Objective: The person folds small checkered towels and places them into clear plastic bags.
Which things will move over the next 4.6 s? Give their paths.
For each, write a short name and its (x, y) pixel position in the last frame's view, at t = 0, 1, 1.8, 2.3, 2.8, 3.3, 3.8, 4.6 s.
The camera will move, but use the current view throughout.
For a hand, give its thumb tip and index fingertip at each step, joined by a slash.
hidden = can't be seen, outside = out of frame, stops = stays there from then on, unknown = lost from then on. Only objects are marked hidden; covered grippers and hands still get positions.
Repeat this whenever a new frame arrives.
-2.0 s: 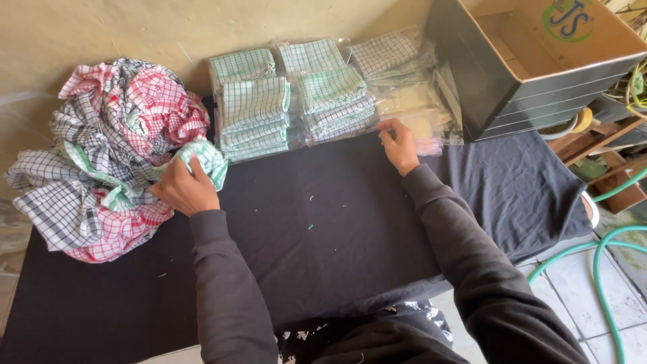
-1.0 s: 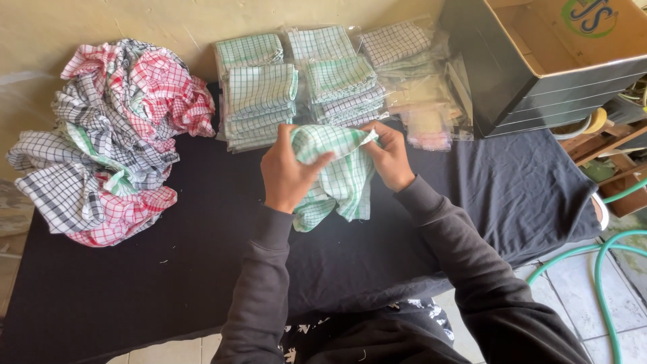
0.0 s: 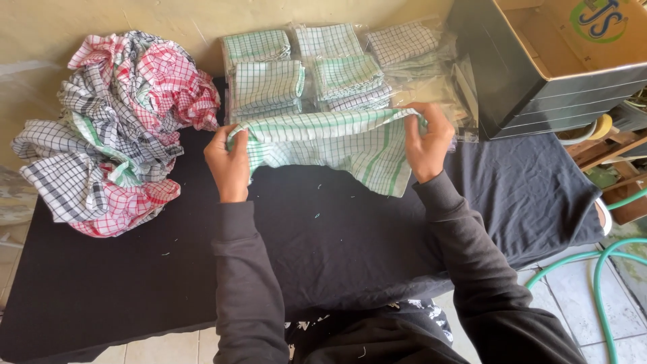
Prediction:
green and white checkered towel: (332, 144) (360, 162) (361, 170) (351, 139) (349, 182) (351, 239) (350, 221) (347, 216)
left hand: (241, 134)/(245, 131) (329, 174)/(327, 162) (320, 208)/(320, 185) (234, 144)/(236, 135) (209, 156)/(213, 152) (254, 134)/(248, 129) (243, 123)/(236, 118) (247, 165)/(236, 161)
right hand: (414, 112)/(404, 107) (410, 114)/(403, 108) (432, 112)/(420, 103) (463, 87)/(448, 112) (502, 156)/(503, 141) (429, 154)/(418, 143) (424, 130)/(420, 125) (425, 123)/(422, 115)

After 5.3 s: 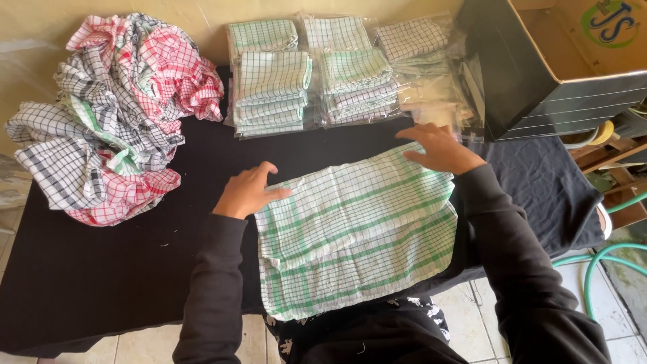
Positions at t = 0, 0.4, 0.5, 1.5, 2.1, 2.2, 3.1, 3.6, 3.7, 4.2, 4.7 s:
green and white checkered towel: (354, 231) (349, 217) (345, 201) (339, 194) (337, 197) (338, 196) (340, 209) stops
left hand: (290, 192)/(275, 174) (253, 172)/(253, 168) (248, 150)/(246, 146) (258, 223)/(245, 207) (252, 253)/(255, 239) (258, 258)/(257, 251) (254, 286)/(242, 294) (249, 163)/(237, 151) (251, 162)/(236, 150) (246, 154)/(240, 144) (245, 163)/(243, 150)
right hand: (402, 155)/(399, 137) (405, 146)/(411, 141) (406, 135)/(415, 129) (431, 172)/(436, 144) (426, 212)/(427, 186) (426, 215)/(428, 185) (441, 243)/(435, 227) (418, 150)/(423, 130) (417, 148)/(421, 127) (419, 134)/(423, 121) (417, 147)/(421, 124)

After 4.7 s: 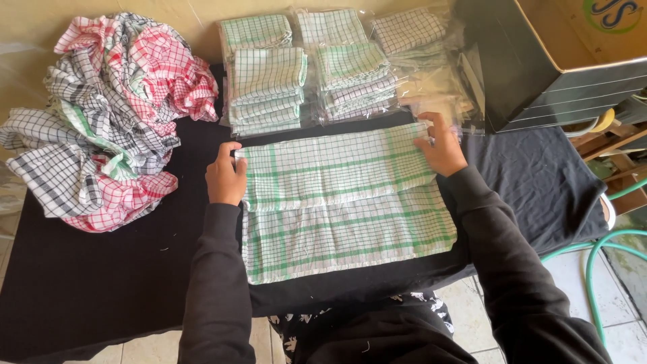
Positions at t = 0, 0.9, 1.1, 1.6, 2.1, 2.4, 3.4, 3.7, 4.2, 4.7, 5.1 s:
green and white checkered towel: (343, 201) (342, 202) (342, 202) (340, 201) (340, 201) (340, 201) (340, 201) (339, 203) (338, 203) (337, 194) (335, 176)
left hand: (242, 161)/(238, 148) (247, 213)/(241, 170) (245, 212)/(225, 169) (333, 164)/(331, 145) (298, 168)/(282, 144) (260, 176)/(244, 153) (245, 285)/(264, 271) (248, 280)/(249, 286) (248, 283)/(246, 288) (240, 260)/(234, 264) (233, 177)/(229, 177)
right hand: (416, 140)/(419, 115) (425, 174)/(425, 140) (423, 173)/(422, 142) (338, 161)/(333, 138) (358, 159)/(364, 132) (386, 155)/(395, 128) (456, 245)/(439, 235) (452, 244)/(437, 230) (451, 243)/(437, 241) (458, 220)/(451, 221) (435, 153)/(428, 146)

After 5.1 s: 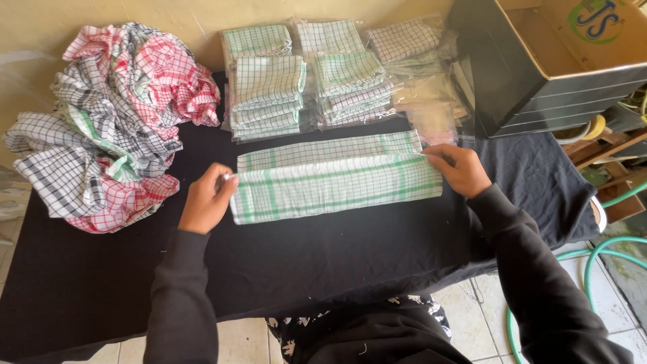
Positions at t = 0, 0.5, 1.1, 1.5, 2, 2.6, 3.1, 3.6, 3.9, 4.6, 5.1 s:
left hand: (235, 179)/(231, 179) (250, 170)/(245, 170) (249, 164)/(241, 163) (246, 163)/(244, 160) (243, 156)/(244, 155) (239, 157)/(239, 157) (274, 153)/(277, 149) (283, 150)/(278, 149) (281, 147)/(278, 147) (328, 170)/(320, 149) (292, 179)/(280, 154)
right hand: (432, 156)/(425, 150) (416, 159)/(416, 154) (413, 151)/(414, 140) (416, 134)/(419, 134) (417, 130)/(415, 128) (416, 133)/(416, 132) (382, 137)/(378, 132) (372, 137)/(375, 134) (372, 137)/(375, 135) (330, 172)/(331, 146) (366, 163)/(367, 136)

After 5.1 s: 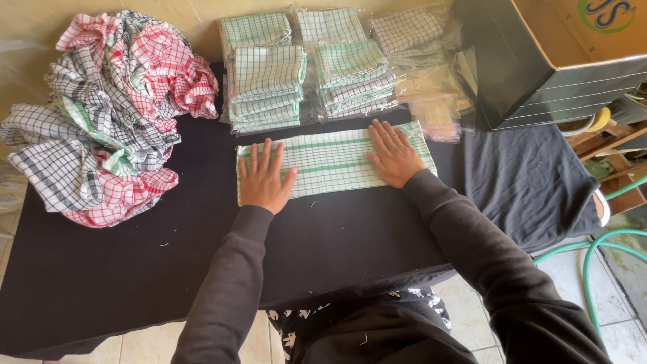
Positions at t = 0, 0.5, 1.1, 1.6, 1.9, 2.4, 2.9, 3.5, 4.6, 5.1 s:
green and white checkered towel: (335, 163) (335, 163) (335, 163) (335, 163) (335, 163) (335, 163) (336, 157) (363, 155) (363, 167) (366, 167)
left hand: (293, 171)/(281, 146) (276, 171)/(259, 149) (316, 160)/(309, 143) (286, 171)/(272, 147) (276, 169)/(262, 148) (262, 156)/(250, 144) (268, 135)/(254, 118) (355, 162)/(350, 130) (314, 192)/(310, 169) (325, 192)/(323, 171)
right hand: (368, 155)/(369, 128) (387, 145)/(385, 120) (349, 166)/(348, 139) (390, 159)/(390, 132) (399, 159)/(399, 133) (347, 155)/(342, 132) (298, 157)/(291, 141) (348, 129)/(341, 130) (389, 155)/(397, 151) (403, 158)/(409, 148)

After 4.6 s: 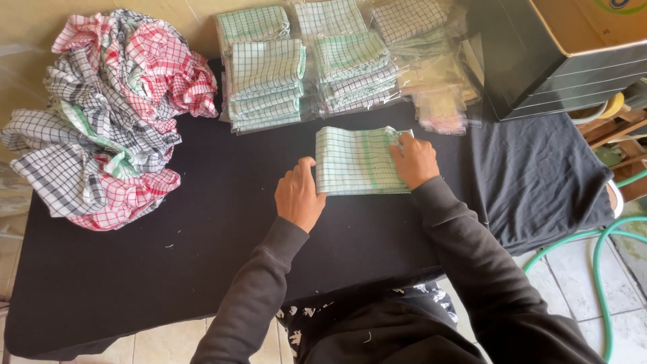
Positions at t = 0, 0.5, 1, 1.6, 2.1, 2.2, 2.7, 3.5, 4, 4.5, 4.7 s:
left hand: (316, 189)/(312, 165) (327, 189)/(325, 167) (326, 188)/(328, 168) (324, 190)/(334, 185) (344, 166)/(348, 149) (347, 175)/(346, 150) (350, 176)/(341, 144) (342, 151)/(334, 128) (332, 137)/(325, 124) stops
right hand: (392, 148)/(401, 144) (408, 151)/(413, 141) (412, 150)/(415, 137) (417, 150)/(419, 150) (366, 173)/(359, 149) (371, 171)/(373, 144) (389, 156)/(399, 129) (381, 163)/(389, 134) (435, 119)/(450, 102) (450, 116)/(467, 90) (458, 118)/(478, 78)

